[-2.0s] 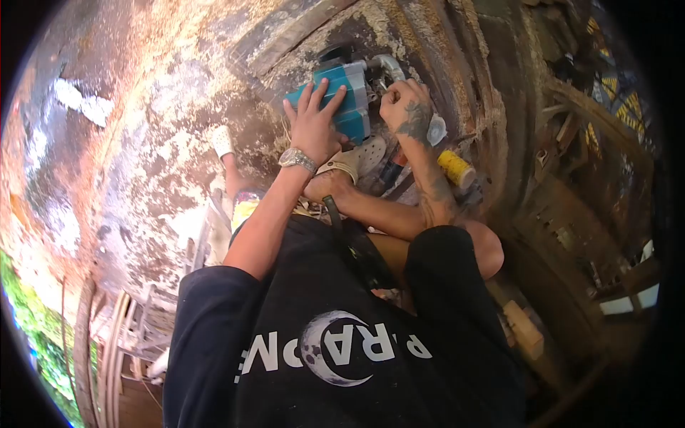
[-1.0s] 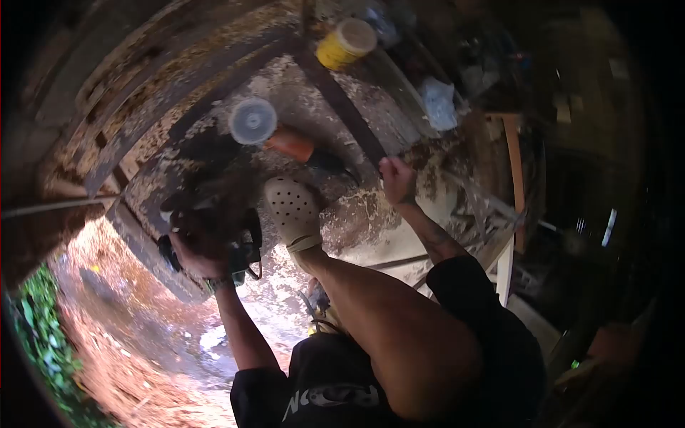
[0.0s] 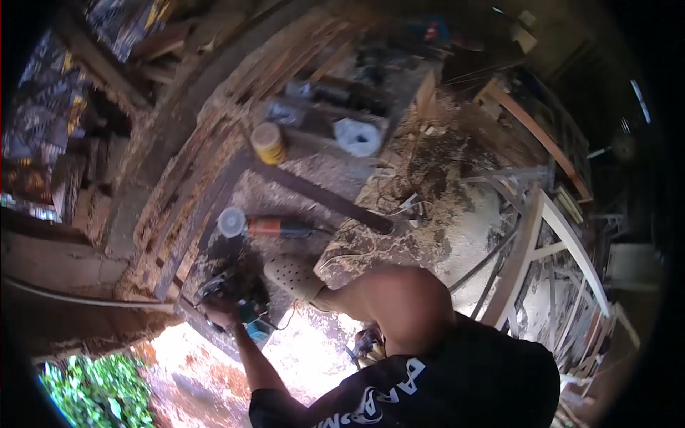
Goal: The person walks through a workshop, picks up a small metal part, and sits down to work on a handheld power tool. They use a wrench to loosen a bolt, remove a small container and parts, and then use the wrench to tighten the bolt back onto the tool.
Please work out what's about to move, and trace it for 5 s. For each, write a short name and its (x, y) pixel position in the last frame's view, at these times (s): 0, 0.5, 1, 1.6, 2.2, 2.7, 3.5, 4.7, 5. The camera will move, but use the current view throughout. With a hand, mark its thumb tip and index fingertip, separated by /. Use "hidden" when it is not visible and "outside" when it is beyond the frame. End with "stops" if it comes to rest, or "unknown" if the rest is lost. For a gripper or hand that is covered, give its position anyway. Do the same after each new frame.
teal electric router: (238, 303) (237, 317) (242, 270) (247, 260) (240, 269) (232, 264) (226, 318) stops
dark-handled hammer: hidden hidden hidden hidden hidden (381, 125) (167, 326) (170, 321) (171, 320)
left hand: (214, 291)/(206, 294) (212, 291)/(205, 297) (224, 295)/(212, 302) (220, 310)/(214, 312) (212, 316)/(214, 320) (220, 306)/(213, 307) (213, 300)/(210, 302) (219, 290)/(215, 295) (216, 292)/(209, 295)
right hand: (414, 282)/(416, 280) (501, 242)/(500, 241) (453, 112)/(454, 110) (410, 54)/(409, 46) (422, 44)/(422, 50) (385, 135)/(381, 128) (183, 295)/(170, 308) (194, 291)/(173, 305) (194, 294)/(176, 305)

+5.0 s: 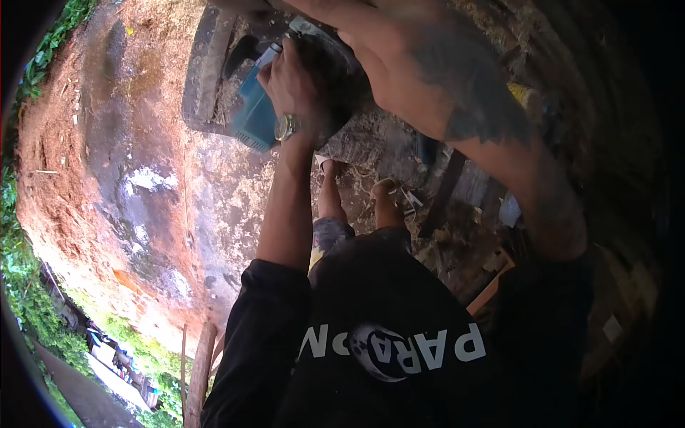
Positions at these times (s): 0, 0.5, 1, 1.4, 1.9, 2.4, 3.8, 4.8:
teal electric router: (287, 91) (282, 82) (267, 96) (268, 92) (273, 94) (281, 74) (372, 178) (372, 178)
dark-handled hammer: (248, 6) (463, 67) (445, 181) (437, 182) stops
left hand: (313, 53)/(298, 41) (323, 84)/(326, 69) (251, 68)/(248, 51) (253, 60)/(238, 54) (265, 79)/(248, 58) (253, 70)/(254, 51) (383, 255)/(379, 249) (519, 269)/(518, 268)
right hand: (366, 60)/(303, 7) (466, 99)/(477, 66) (455, 154)/(472, 150) (441, 107)/(443, 103) (266, 37)/(279, 29) (290, 3)/outside (405, 312)/(406, 309) (472, 319)/(472, 316)

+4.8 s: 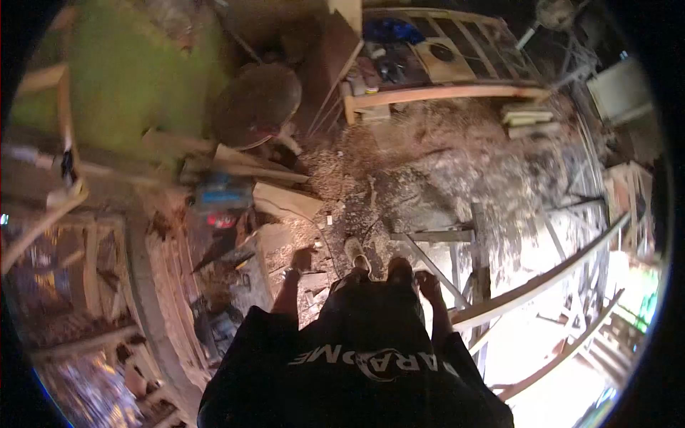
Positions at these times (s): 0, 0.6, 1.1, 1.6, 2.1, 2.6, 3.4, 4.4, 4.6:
translucent square plastic container: (358, 85) (358, 85) (358, 85) (359, 87) (349, 95) (327, 303) (349, 391) outside outside
translucent square plastic lid: hidden hidden hidden hidden (360, 93) (321, 298) (341, 397) outside outside
left hand: (314, 254)/(316, 249) (323, 238)/(321, 237) (320, 161)/(319, 161) (363, 235)/(364, 238) (350, 184)/(350, 186) (319, 307)/(318, 297) (356, 387)/(345, 381) outside outside
right hand: (418, 277)/(415, 275) (417, 217)/(416, 214) (405, 115)/(405, 113) (352, 82)/(363, 73) (357, 100)/(359, 88) (330, 303)/(307, 294) (351, 397)/(330, 400) outside outside

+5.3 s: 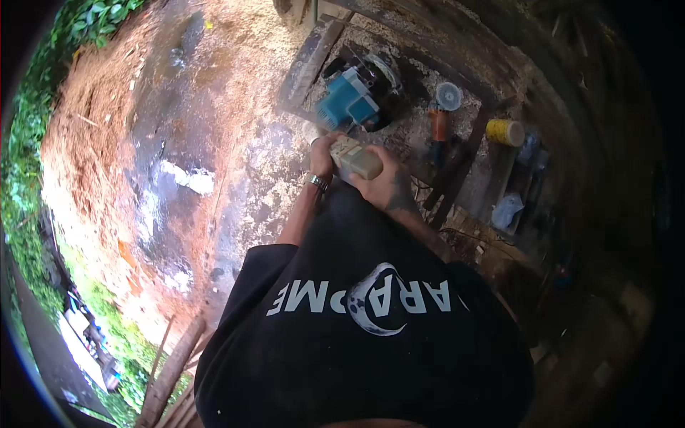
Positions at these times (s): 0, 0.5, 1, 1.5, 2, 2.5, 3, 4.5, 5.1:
translucent square plastic container: (351, 156) (322, 115) (328, 106) (348, 105) (361, 108) (336, 102) (326, 79) (348, 80) (347, 78)
translucent square plastic lid: (366, 164) (338, 118) (344, 111) (367, 115) (383, 114) (419, 130) (409, 122) hidden hidden
left hand: (330, 136)/(340, 135) (307, 93)/(323, 96) (316, 87)/(326, 90) (331, 83)/(337, 90) (340, 81)/(346, 91) (331, 79)/(344, 87) (328, 56)/(346, 57) (331, 57)/(352, 59) (335, 55)/(355, 60)
right hand: (357, 174)/(367, 148) (315, 121)/(332, 99) (326, 112)/(347, 95) (352, 115)/(372, 98) (369, 112)/(387, 96) (417, 131)/(434, 123) (410, 132)/(426, 119) (352, 65)/(344, 60) (334, 72)/(331, 59)

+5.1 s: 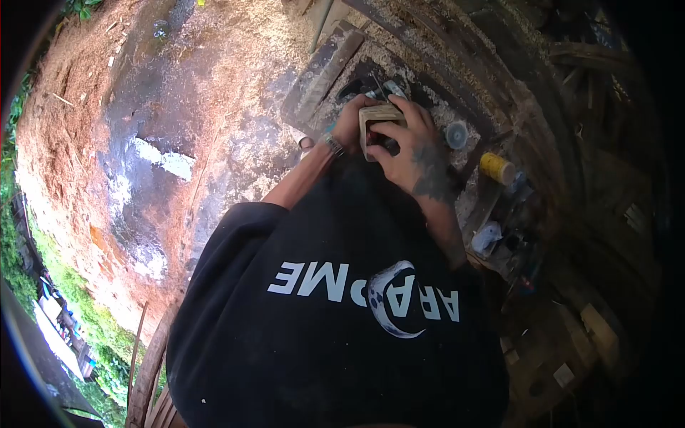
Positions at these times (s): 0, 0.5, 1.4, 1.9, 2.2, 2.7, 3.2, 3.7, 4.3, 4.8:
translucent square plastic container: (380, 128) (386, 135) (406, 138) (407, 132) (398, 132) (411, 132) (425, 163) (445, 226) (430, 183) (420, 183)
translucent square plastic lid: hidden (423, 180) (423, 180) (423, 180) (423, 180) (423, 180) (423, 180) (423, 180) (429, 147) (426, 145)
left hand: (372, 98)/(392, 110) (386, 104)/(407, 116) (396, 104)/(416, 114) (392, 99)/(412, 109) (395, 100)/(415, 112) (408, 98)/(432, 111) (411, 133)/(411, 144) (411, 189)/(422, 175) (424, 157)/(446, 139) (413, 160)/(425, 143)
right hand: (383, 140)/(382, 125) (454, 129)/(453, 114) (419, 145)/(421, 131) (429, 139)/(432, 128) (435, 142)/(440, 129) (442, 143)/(454, 115) (415, 175)/(445, 149) (428, 225)/(452, 226) (424, 192)/(443, 182) (412, 189)/(433, 176)

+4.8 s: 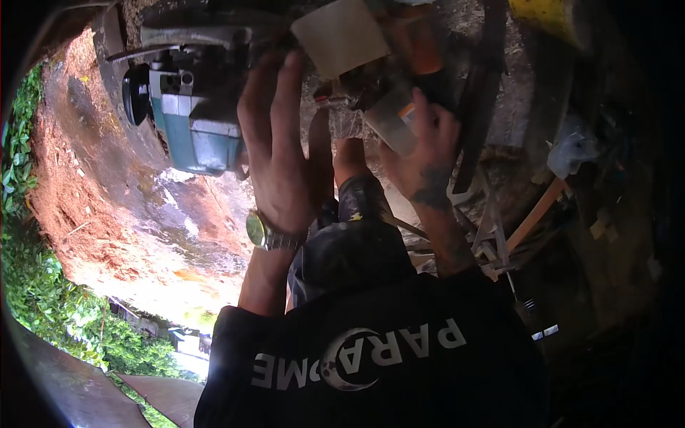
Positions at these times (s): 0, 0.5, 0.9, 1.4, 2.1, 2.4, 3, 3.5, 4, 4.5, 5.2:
translucent square plastic container: (396, 120) (401, 133) (415, 152) (416, 160) (413, 158) (415, 160) (416, 156) (406, 158) (391, 177) (375, 177) (321, 154)
left hand: (317, 113)/(298, 59) (339, 138)/(332, 112) (333, 137)/(339, 119) (373, 159)/(375, 146) (372, 137)/(375, 125) (395, 145)/(385, 127) (379, 133)/(383, 103) (374, 129)/(357, 103) (366, 168)/(375, 155) (346, 172)/(354, 158) (290, 200)/(293, 195)
right hand: (389, 138)/(417, 91) (388, 151)/(426, 111) (396, 160)/(439, 135) (395, 162)/(440, 141) (390, 167)/(440, 149) (388, 166)/(438, 147) (389, 167)/(446, 146) (385, 170)/(438, 146) (379, 192)/(413, 167) (360, 192)/(400, 160) (310, 167)/(342, 126)

